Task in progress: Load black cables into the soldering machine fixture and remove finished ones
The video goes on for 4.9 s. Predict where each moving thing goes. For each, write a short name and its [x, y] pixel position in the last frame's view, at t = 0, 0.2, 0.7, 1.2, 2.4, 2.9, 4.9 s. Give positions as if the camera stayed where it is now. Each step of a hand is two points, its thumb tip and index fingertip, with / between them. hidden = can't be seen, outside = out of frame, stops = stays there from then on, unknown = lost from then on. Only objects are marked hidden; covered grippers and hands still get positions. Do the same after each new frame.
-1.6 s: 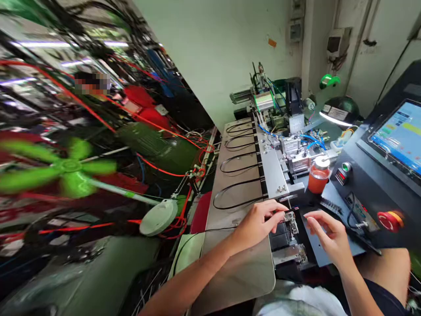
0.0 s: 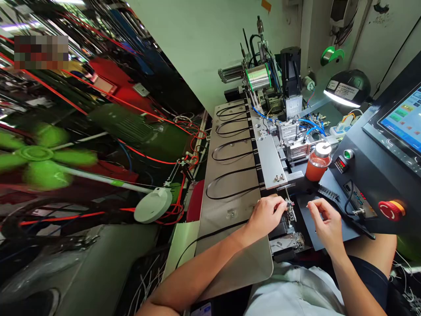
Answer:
left hand: [284, 202]/[286, 212] [284, 203]/[285, 212] [285, 202]/[285, 213] [284, 206]/[289, 203] [280, 208]/[277, 209] [280, 208]/[277, 209] unknown
right hand: [310, 205]/[308, 212] [311, 204]/[309, 212] [295, 200]/[299, 211] [293, 199]/[297, 209] [303, 210]/[294, 208] [304, 209]/[295, 207] [320, 215]/[314, 212]

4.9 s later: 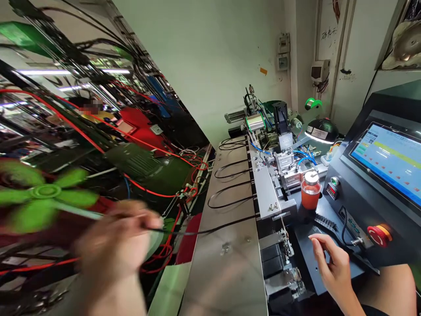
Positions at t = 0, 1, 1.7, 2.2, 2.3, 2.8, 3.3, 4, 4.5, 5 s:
black cable: hidden [212, 256] [204, 256] [204, 256] [204, 257] [199, 249] [201, 256] [199, 255] [208, 224] [208, 224]
right hand: [315, 244]/[310, 241] [297, 243]/[298, 253] [303, 236]/[306, 248] [291, 230]/[295, 242] [289, 229]/[294, 242] [290, 228]/[295, 241] [298, 239]/[288, 234] [316, 245]/[313, 235] unknown

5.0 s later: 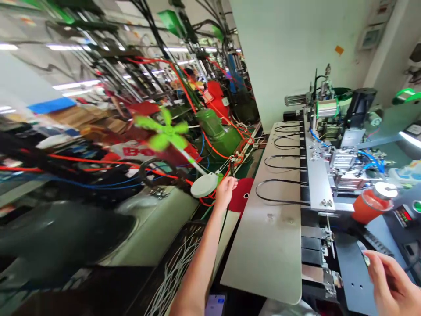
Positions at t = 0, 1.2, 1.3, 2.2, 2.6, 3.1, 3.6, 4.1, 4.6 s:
black cable: hidden [249, 216] [248, 215] [250, 224] [249, 225] [250, 223] [250, 222] [248, 222] [247, 194]
left hand: [235, 180]/[241, 182] [346, 240]/[339, 251] [343, 238]/[337, 249] [328, 228]/[325, 241] [329, 229]/[325, 238] [325, 236]/[332, 236] [320, 230]/[318, 231] [321, 231]/[317, 233] [251, 196]/[243, 203]

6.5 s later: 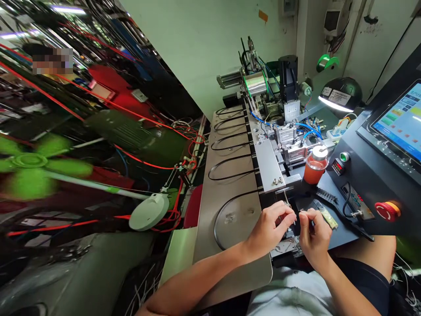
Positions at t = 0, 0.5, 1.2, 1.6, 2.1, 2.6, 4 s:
black cable: [214, 228] [207, 228] [207, 227] [206, 227] [206, 227] stops
left hand: [295, 216]/[295, 225] [281, 206]/[283, 218] [282, 206]/[283, 218] [281, 206]/[283, 218] [282, 207]/[283, 218] [282, 207]/[283, 218] [276, 212]/[276, 214]
right hand: [302, 217]/[299, 223] [319, 206]/[314, 215] [304, 216]/[292, 211] [299, 207]/[299, 215] [292, 202]/[295, 213] [296, 209]/[287, 205] [300, 212]/[291, 209]

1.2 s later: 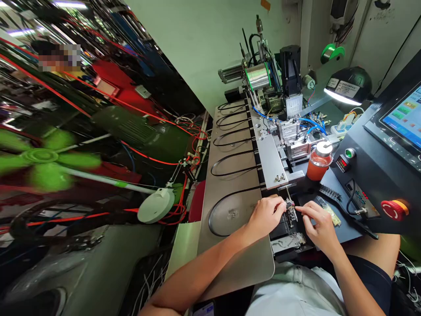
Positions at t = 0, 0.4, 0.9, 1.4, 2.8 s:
right hand: [307, 213]/[294, 208] [301, 204]/[302, 212] [295, 199]/[297, 210] [299, 206]/[289, 202] [303, 208]/[294, 206]

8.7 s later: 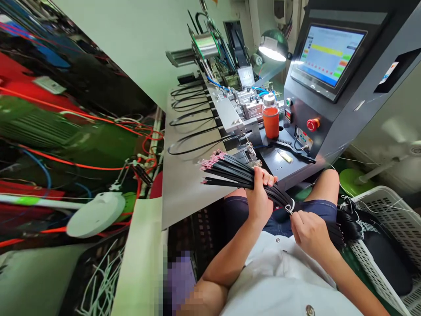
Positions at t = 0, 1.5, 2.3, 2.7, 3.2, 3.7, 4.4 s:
bundle of black cables: [276, 195] [281, 197] [301, 209] [252, 230] outside [147, 300] outside
white twist tie: [290, 207] [307, 191] [253, 234] hidden hidden hidden hidden
black cable: hidden hidden hidden hidden hidden [38, 164] outside
left hand: [260, 163]/[262, 180] [275, 175]/[276, 187] unknown
right hand: [294, 217]/[294, 227] [318, 174]/[321, 176] [255, 233]/[254, 242] unknown

